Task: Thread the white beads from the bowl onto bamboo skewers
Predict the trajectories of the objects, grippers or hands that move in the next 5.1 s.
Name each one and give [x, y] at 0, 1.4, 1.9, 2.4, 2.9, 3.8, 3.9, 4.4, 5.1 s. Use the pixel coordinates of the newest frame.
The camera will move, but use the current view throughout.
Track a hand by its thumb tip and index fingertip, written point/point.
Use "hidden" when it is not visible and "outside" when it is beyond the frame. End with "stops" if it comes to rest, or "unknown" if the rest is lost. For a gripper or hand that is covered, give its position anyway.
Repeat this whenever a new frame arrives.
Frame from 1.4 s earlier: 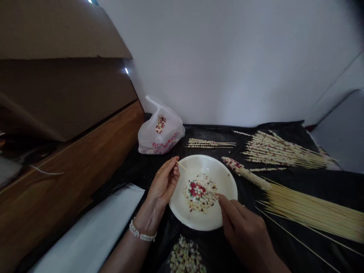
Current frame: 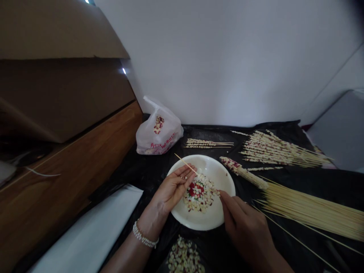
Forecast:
left hand: [189, 184]/[190, 166] [168, 161]/[167, 156] [168, 161]/[166, 156] [172, 162]/[170, 157] [168, 160]/[170, 156] [170, 161]/[170, 158] [170, 161]/[170, 158] [178, 165]/[179, 162] [197, 175]/[198, 173]

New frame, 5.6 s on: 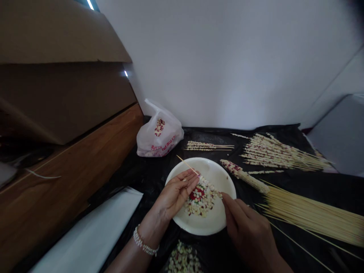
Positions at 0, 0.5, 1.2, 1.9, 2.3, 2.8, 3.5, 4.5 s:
bamboo skewer with white beads: [200, 176] [198, 177] [194, 181] [194, 181] [194, 182] [194, 182] [195, 182] [197, 178]
left hand: [192, 184]/[192, 170] [182, 167]/[187, 166] [172, 164]/[171, 158] [172, 164]/[171, 158] [172, 164]/[171, 158] [175, 164]/[173, 159] [171, 163]/[173, 160] [194, 173]/[196, 172]
right hand: [231, 206]/[222, 196] [230, 208]/[221, 197] [228, 210]/[218, 199] [227, 212]/[216, 201] [227, 213]/[217, 201] [226, 212]/[217, 201] [227, 212]/[217, 201] [227, 209]/[217, 198]

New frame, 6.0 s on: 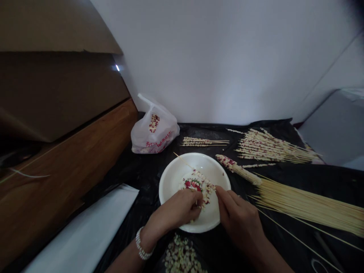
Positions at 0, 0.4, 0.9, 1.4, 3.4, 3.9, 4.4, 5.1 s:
bamboo skewer with white beads: [196, 171] [195, 170] [195, 169] [194, 171] [190, 175] stops
left hand: [197, 209]/[201, 211] [199, 182]/[196, 182] [186, 174]/[185, 172] [184, 171]/[186, 168] unknown
right hand: [220, 196]/[215, 187] [222, 197]/[216, 187] [224, 197]/[216, 188] [223, 199]/[215, 188] [222, 203]/[211, 193] stops

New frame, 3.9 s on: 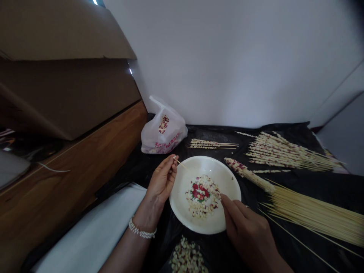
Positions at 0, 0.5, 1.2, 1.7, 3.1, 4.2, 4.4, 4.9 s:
handful of white beads: hidden hidden hidden [193, 184] [189, 177] [171, 171] stops
left hand: [173, 162]/[173, 156] [175, 161]/[174, 156] [179, 162]/[179, 160] [198, 173]/[199, 171] [190, 171]/[192, 167] [172, 162]/[171, 156] stops

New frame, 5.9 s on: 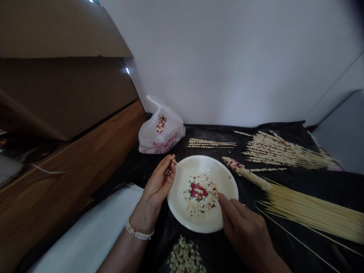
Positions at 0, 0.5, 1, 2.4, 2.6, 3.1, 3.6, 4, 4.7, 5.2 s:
handful of white beads: [168, 171] [170, 172] [172, 172] [189, 180] [189, 180] hidden hidden hidden hidden hidden
left hand: [170, 161]/[170, 156] [172, 162]/[170, 156] [172, 161]/[172, 158] [191, 178]/[193, 168] [191, 176]/[192, 168] [176, 163]/[177, 156] [171, 162]/[171, 155] stops

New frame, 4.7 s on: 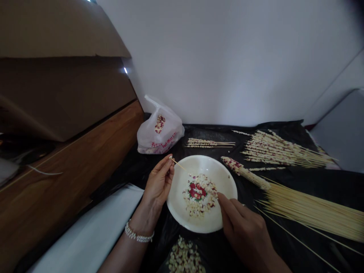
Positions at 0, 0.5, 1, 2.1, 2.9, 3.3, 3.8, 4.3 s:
right hand: [229, 207]/[218, 196] [227, 206]/[217, 196] [227, 208]/[216, 197] [223, 211]/[214, 201] stops

